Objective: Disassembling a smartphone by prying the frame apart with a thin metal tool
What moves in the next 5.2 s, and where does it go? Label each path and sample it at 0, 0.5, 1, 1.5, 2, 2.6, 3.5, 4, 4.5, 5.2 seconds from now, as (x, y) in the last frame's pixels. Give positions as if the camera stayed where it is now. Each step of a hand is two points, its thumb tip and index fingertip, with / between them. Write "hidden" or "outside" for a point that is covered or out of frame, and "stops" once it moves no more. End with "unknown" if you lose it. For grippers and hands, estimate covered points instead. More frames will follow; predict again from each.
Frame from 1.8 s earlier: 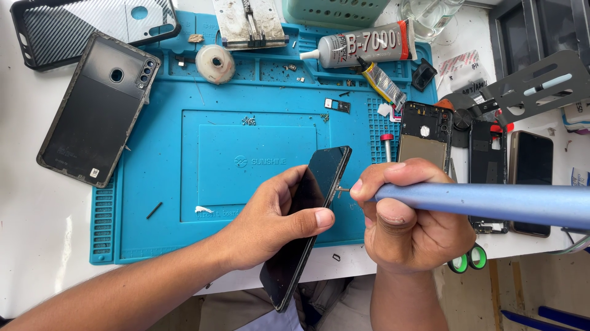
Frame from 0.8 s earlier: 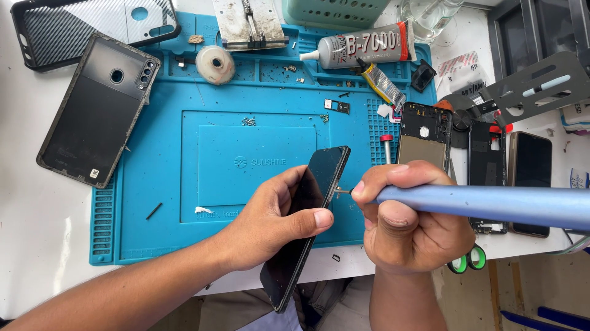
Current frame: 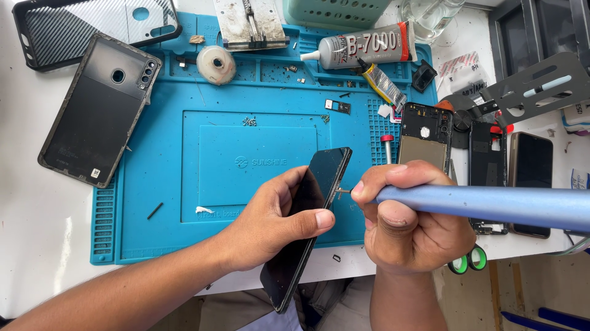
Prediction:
blue pen-shaped rotary tool: (479, 202) (479, 203) (479, 204) (479, 204) (479, 203) (480, 205) (481, 205) (482, 206) (501, 215) (486, 207)
left hand: (332, 216)/(331, 194) (333, 216)/(332, 194) (332, 216)/(331, 193) (331, 215)/(328, 196) (331, 214)/(324, 198) (332, 216)/(332, 193) (331, 216)/(331, 193) (331, 216)/(333, 193) (330, 215)/(336, 189) (327, 217)/(316, 205)
right hand: (393, 203)/(394, 178) (392, 204)/(395, 179) (390, 204)/(394, 180) (390, 205)/(393, 180) (389, 206)/(393, 179) (392, 206)/(393, 181) (389, 206)/(393, 181) (389, 206)/(392, 181) (456, 221)/(453, 190) (393, 209)/(393, 185)

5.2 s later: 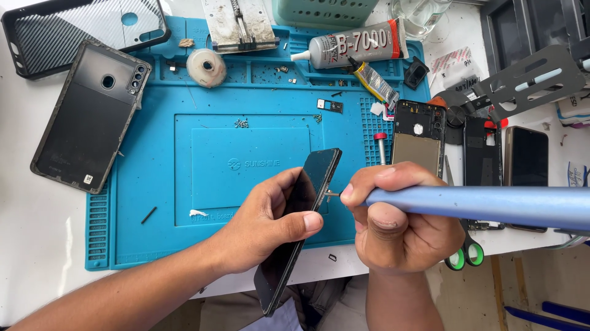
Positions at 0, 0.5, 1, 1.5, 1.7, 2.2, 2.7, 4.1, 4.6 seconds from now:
black smartphone: (297, 232) (296, 232) (297, 231) (297, 231) (297, 231) (298, 231) (297, 231) (287, 225) (287, 225)
blue pen-shaped rotary tool: (474, 203) (471, 206) (470, 199) (471, 199) (471, 199) (472, 204) (477, 216) (427, 256) (443, 247)
left hand: (320, 217)/(310, 206) (321, 218)/(318, 200) (322, 217)/(315, 201) (322, 218)/(324, 194) (323, 218)/(321, 197) (322, 219)/(328, 188) (323, 217)/(322, 196) (309, 204)/(298, 206) (310, 205)/(299, 205)
right hand: (382, 207)/(383, 183) (379, 207)/(381, 185) (375, 203)/(377, 179) (373, 203)/(375, 181) (376, 204)/(377, 180) (376, 206)/(376, 184) (383, 218)/(385, 192) (374, 220)/(396, 220) (374, 211)/(393, 211)

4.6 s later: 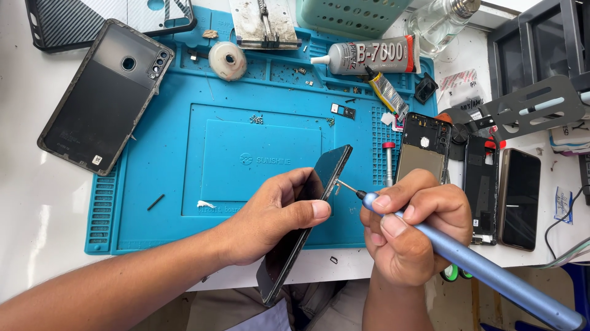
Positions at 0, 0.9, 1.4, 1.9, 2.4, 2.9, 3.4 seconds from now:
blue pen-shaped rotary tool: (461, 256) (457, 259) (455, 264) stops
right hand: (394, 217)/(412, 218) (389, 223)/(405, 224) (385, 228)/(401, 227) stops

